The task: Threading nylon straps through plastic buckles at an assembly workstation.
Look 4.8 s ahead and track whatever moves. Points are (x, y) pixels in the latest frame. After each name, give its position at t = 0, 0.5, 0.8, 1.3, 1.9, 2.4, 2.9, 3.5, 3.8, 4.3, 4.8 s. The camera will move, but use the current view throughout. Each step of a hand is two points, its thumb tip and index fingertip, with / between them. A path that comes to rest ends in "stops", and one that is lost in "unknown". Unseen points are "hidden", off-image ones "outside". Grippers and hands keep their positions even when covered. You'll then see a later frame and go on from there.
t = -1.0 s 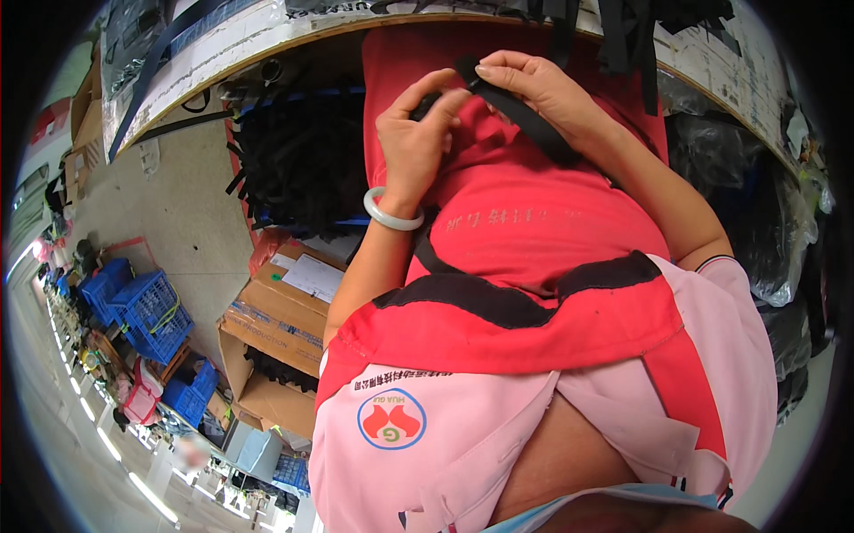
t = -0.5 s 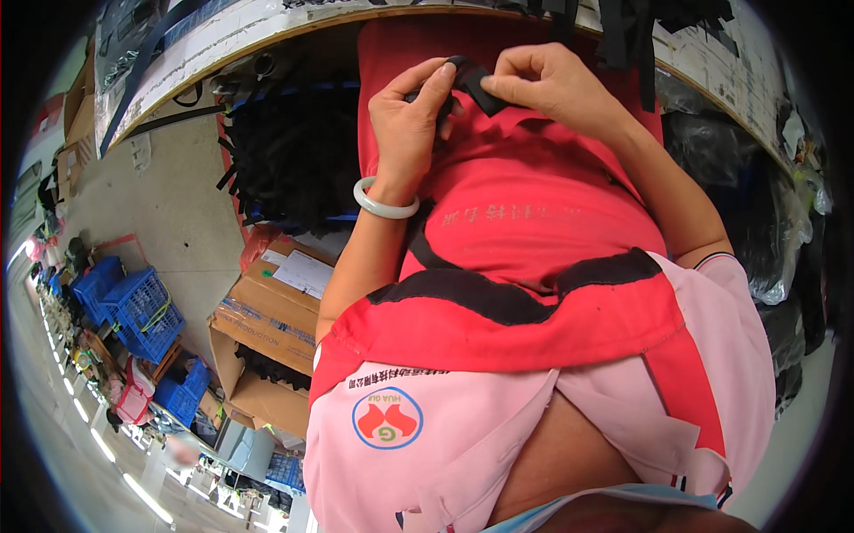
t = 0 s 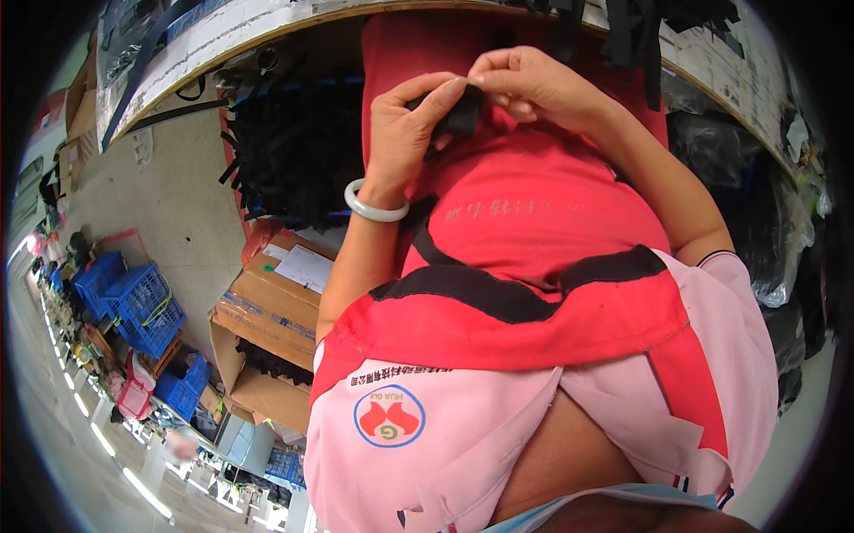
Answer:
black plastic buckle: hidden hidden (442, 81) (447, 72) (475, 87) (480, 115) (477, 97) (450, 79) (454, 68) (390, 150) hidden
black nylon strap: hidden hidden hidden hidden (549, 103) (556, 120) (519, 106) (482, 92) (476, 89) (424, 112) hidden
handful of black plastic buckles: (424, 112) (337, 162) (414, 131) (433, 130) (451, 137) (446, 151) (444, 136) (429, 121) (428, 114) (351, 170) (417, 139)
left hand: (454, 84)/(461, 82) (326, 120)/(344, 111) (413, 84)/(432, 77) (443, 79)/(455, 92) (458, 77)/(477, 93) (466, 104)/(478, 135) (454, 82)/(474, 97) (441, 72)/(446, 70) (455, 82)/(455, 67) (380, 152)/(385, 145) (450, 141)/(435, 85)
right hand: (478, 82)/(476, 95) (419, 110)/(418, 115) (447, 75)/(451, 87) (526, 41)/(513, 34) (515, 67)/(514, 78) (509, 108)/(514, 117) (482, 81)/(472, 80) (485, 78)/(499, 86) (477, 69)/(483, 78) (467, 39)/(470, 51) (432, 123)/(432, 126)

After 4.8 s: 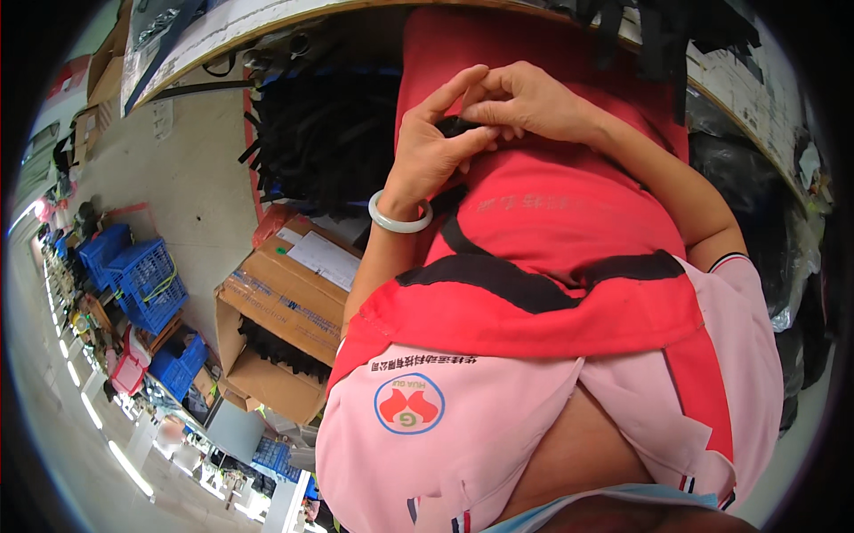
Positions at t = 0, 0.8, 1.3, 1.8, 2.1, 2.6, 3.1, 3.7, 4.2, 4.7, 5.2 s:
black plastic buckle: hidden (485, 108) (493, 84) (510, 62) (504, 59) (497, 56) (495, 64) (504, 65) (498, 68) (501, 64) (503, 63)
black nylon strap: hidden hidden (604, 31) (561, 120) (563, 110) (566, 104) (559, 115) (568, 109) (554, 110) (525, 91) (516, 90)
handful of black plastic buckles: (454, 128) (447, 119) (468, 130) (475, 91) (469, 93) (468, 92) (466, 97) (478, 98) (472, 119) (470, 93) (470, 91)
left hand: (486, 133)/(475, 78) (477, 113)/(489, 92) (493, 86)/(499, 91) (503, 75)/(511, 72) (501, 74)/(498, 60) (495, 73)/(493, 59) (496, 78)/(499, 77) (504, 84)/(500, 73) (488, 64)/(498, 69) (498, 67)/(498, 61) (501, 73)/(501, 62)
right hand: (470, 114)/(468, 118) (498, 90)/(501, 103) outside (530, 82)/(532, 98) (528, 70)/(530, 91) (528, 58)/(516, 73) (525, 76)/(522, 87) (526, 58)/(518, 74) (519, 63)/(510, 63) (526, 72)/(535, 67) (516, 60)/(517, 56)

